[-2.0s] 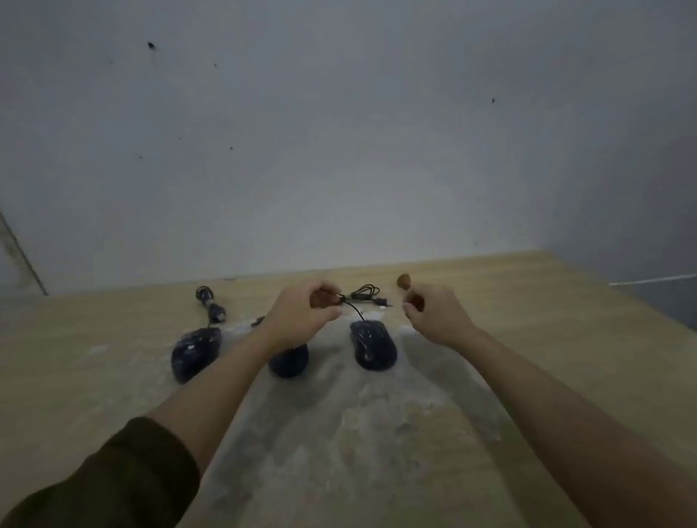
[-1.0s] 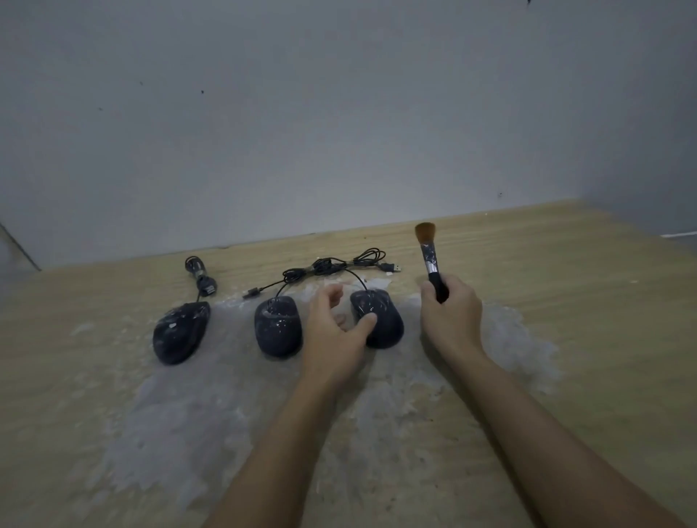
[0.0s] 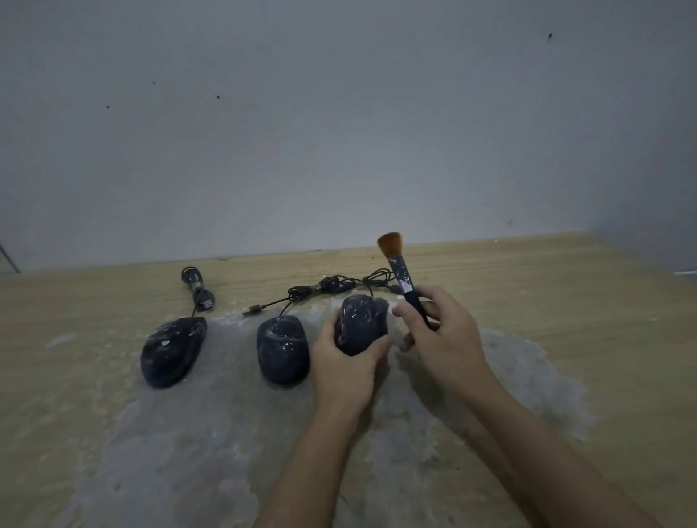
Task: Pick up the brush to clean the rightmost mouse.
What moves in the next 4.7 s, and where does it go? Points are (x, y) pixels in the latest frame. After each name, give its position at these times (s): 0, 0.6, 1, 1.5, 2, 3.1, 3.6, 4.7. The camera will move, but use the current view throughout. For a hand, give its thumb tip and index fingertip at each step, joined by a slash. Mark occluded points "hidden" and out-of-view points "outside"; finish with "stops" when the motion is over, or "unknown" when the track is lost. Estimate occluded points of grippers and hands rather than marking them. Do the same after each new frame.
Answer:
black-handled brush with brown bristles: (407, 287) (411, 243) (419, 238) (400, 249) (377, 268) (383, 238) (416, 236) (410, 239)
black contoured wired mouse: (360, 324) (353, 316) (355, 311) (355, 312) (352, 308) (352, 305) (350, 303) (338, 300)
left hand: (393, 336)/(357, 300) (379, 341)/(342, 292) (380, 339)/(344, 287) (384, 336)/(344, 286) (383, 329)/(340, 281) (378, 327)/(342, 281) (368, 323)/(343, 285) (356, 316)/(333, 285)
right hand: (400, 300)/(398, 292) (422, 225)/(424, 223) (429, 212)/(432, 219) (412, 217)/(412, 227) (379, 233)/(382, 237) (382, 219)/(383, 222) (425, 205)/(423, 213) (422, 215)/(418, 221)

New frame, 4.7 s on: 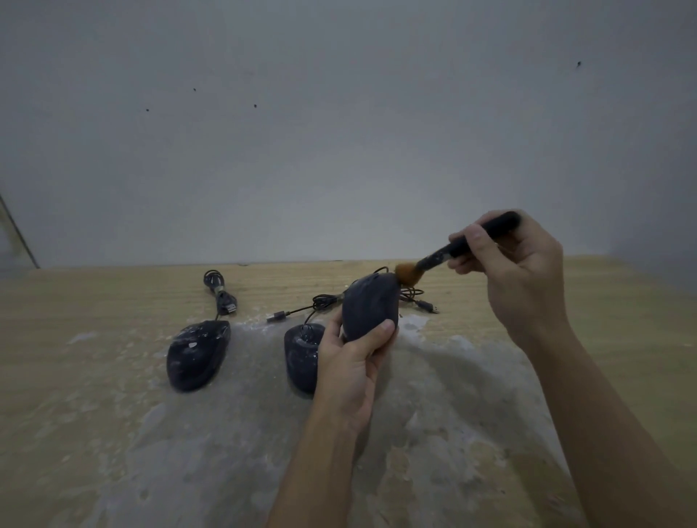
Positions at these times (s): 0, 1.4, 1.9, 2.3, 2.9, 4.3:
black-handled brush with brown bristles: (456, 248) (448, 250) (426, 261) (431, 259) (438, 253) (455, 248)
black contoured wired mouse: (370, 308) (373, 305) (363, 304) (372, 307) (384, 319) (383, 308)
left hand: (395, 324)/(366, 293) (399, 339)/(366, 284) (389, 335)/(356, 283) (398, 339)/(367, 286) (406, 354)/(388, 286) (405, 346)/(383, 283)
right hand: (470, 224)/(468, 229) (456, 219)/(452, 228) (431, 229)/(428, 237) (432, 225)/(431, 232) (443, 224)/(438, 230) (462, 217)/(464, 224)

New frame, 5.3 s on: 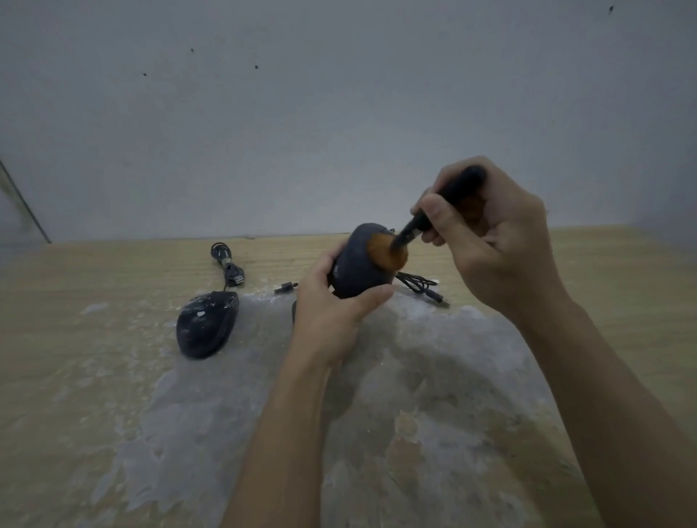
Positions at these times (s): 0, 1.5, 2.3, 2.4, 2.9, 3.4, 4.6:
black-handled brush with brown bristles: (427, 216) (447, 234) (421, 209) (428, 199) (397, 228) (401, 235) (432, 224)
black contoured wired mouse: (364, 261) (366, 266) (366, 275) stops
left hand: (396, 290)/(357, 237) (390, 274)/(349, 228) (398, 284)/(351, 233) (400, 284)/(354, 233) (398, 287)/(353, 237) (406, 286)/(359, 235) (396, 297)/(379, 251)
right hand: (424, 196)/(427, 195) (439, 232)/(441, 220) (413, 203)/(420, 196) (418, 191)/(425, 180) (387, 217)/(396, 212) (392, 224)/(398, 219) (433, 200)/(439, 198)

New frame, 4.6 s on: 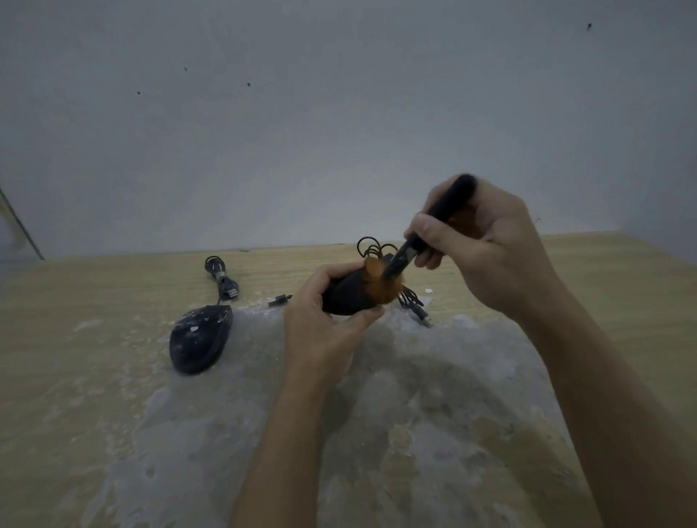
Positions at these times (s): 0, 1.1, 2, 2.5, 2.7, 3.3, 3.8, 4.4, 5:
black-handled brush with brown bristles: (420, 237) (418, 229) (457, 203) (440, 215) (417, 257) (399, 251) (385, 271) (461, 212) (431, 229)
black contoured wired mouse: (358, 290) (349, 285) (365, 281) (344, 272) (340, 269) (346, 275) (348, 279) (351, 273) (353, 273)
left hand: (388, 309)/(370, 263) (381, 300)/(355, 260) (342, 269)/(360, 260) (324, 272)/(358, 262) (321, 266)/(360, 256) (326, 266)/(349, 261) (344, 263)/(358, 258) (344, 263)/(351, 253) (355, 260)/(369, 256)
right hand: (420, 213)/(426, 211) (411, 216)/(419, 216) (465, 185)/(465, 183) (457, 194)/(449, 192) (423, 236)/(422, 235) (394, 235)/(397, 235) (376, 256)/(381, 255) (450, 201)/(454, 197) (415, 216)/(430, 211)

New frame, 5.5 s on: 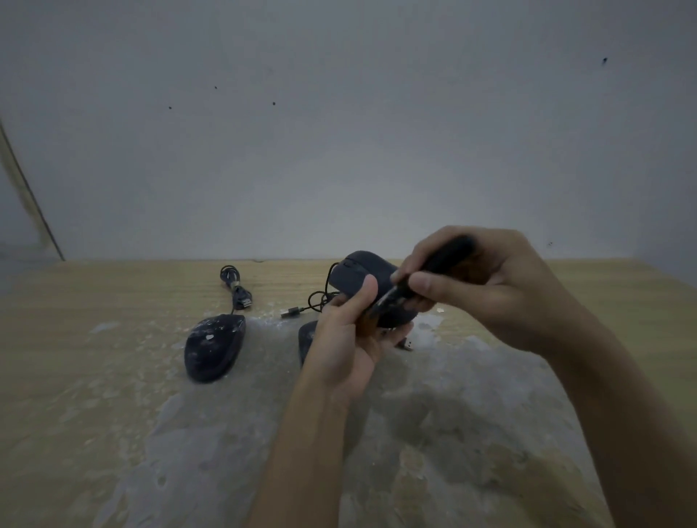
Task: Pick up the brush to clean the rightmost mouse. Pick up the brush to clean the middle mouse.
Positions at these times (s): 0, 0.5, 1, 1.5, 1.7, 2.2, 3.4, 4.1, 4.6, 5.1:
black-handled brush with brown bristles: (412, 283) (483, 230) (485, 227) (478, 230) (499, 276) (495, 317) (500, 349) (453, 277) (499, 303) (431, 341)
black contoured wired mouse: (372, 285) (392, 294) (392, 294) (404, 303) (417, 300) (441, 343) (437, 348) (440, 346) (439, 349) (430, 354)
black oval wired mouse: (308, 344) (308, 344) (308, 344) (308, 344) (308, 344) (308, 344) (308, 344) (308, 344) (308, 344) (332, 369)
left hand: (374, 277)/(388, 274) (398, 297)/(382, 274) (401, 308)/(381, 270) (409, 315)/(393, 276) (414, 305)/(403, 270) (437, 333)/(437, 292) (449, 364)/(424, 318) (450, 361)/(426, 299) (452, 365)/(426, 304) (356, 351)/(336, 296)
right hand: (410, 277)/(406, 276) (478, 216)/(478, 213) (481, 208)/(482, 204) (483, 207)/(483, 207) (481, 235)/(476, 237) (445, 283)/(448, 252) (444, 318)/(446, 321) (392, 260)/(388, 250) (449, 285)/(466, 283) (398, 308)/(391, 313)

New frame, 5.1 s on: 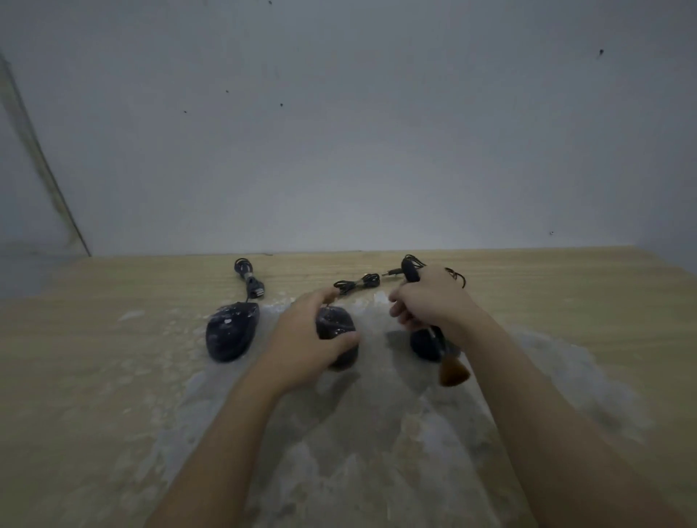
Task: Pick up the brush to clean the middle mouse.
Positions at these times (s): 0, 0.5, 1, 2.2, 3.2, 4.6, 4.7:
black-handled brush with brown bristles: (430, 323) (383, 349) (382, 333) (341, 257) (348, 270) (361, 258) (360, 260)
black oval wired mouse: (337, 336) (335, 337) (320, 319) (319, 315) (309, 311) (321, 321) (320, 320)
left hand: (360, 331)/(342, 283) (357, 367)/(297, 292) (309, 312)/(321, 297) (318, 342)/(304, 286) (307, 338)/(298, 283) (312, 359)/(312, 288) (311, 361)/(311, 289)
right hand: (399, 293)/(394, 298) (353, 313)/(348, 308) (349, 297)/(339, 287) (322, 249)/(325, 257) (331, 260)/(334, 269) (349, 236)/(350, 251) (349, 238)/(351, 253)

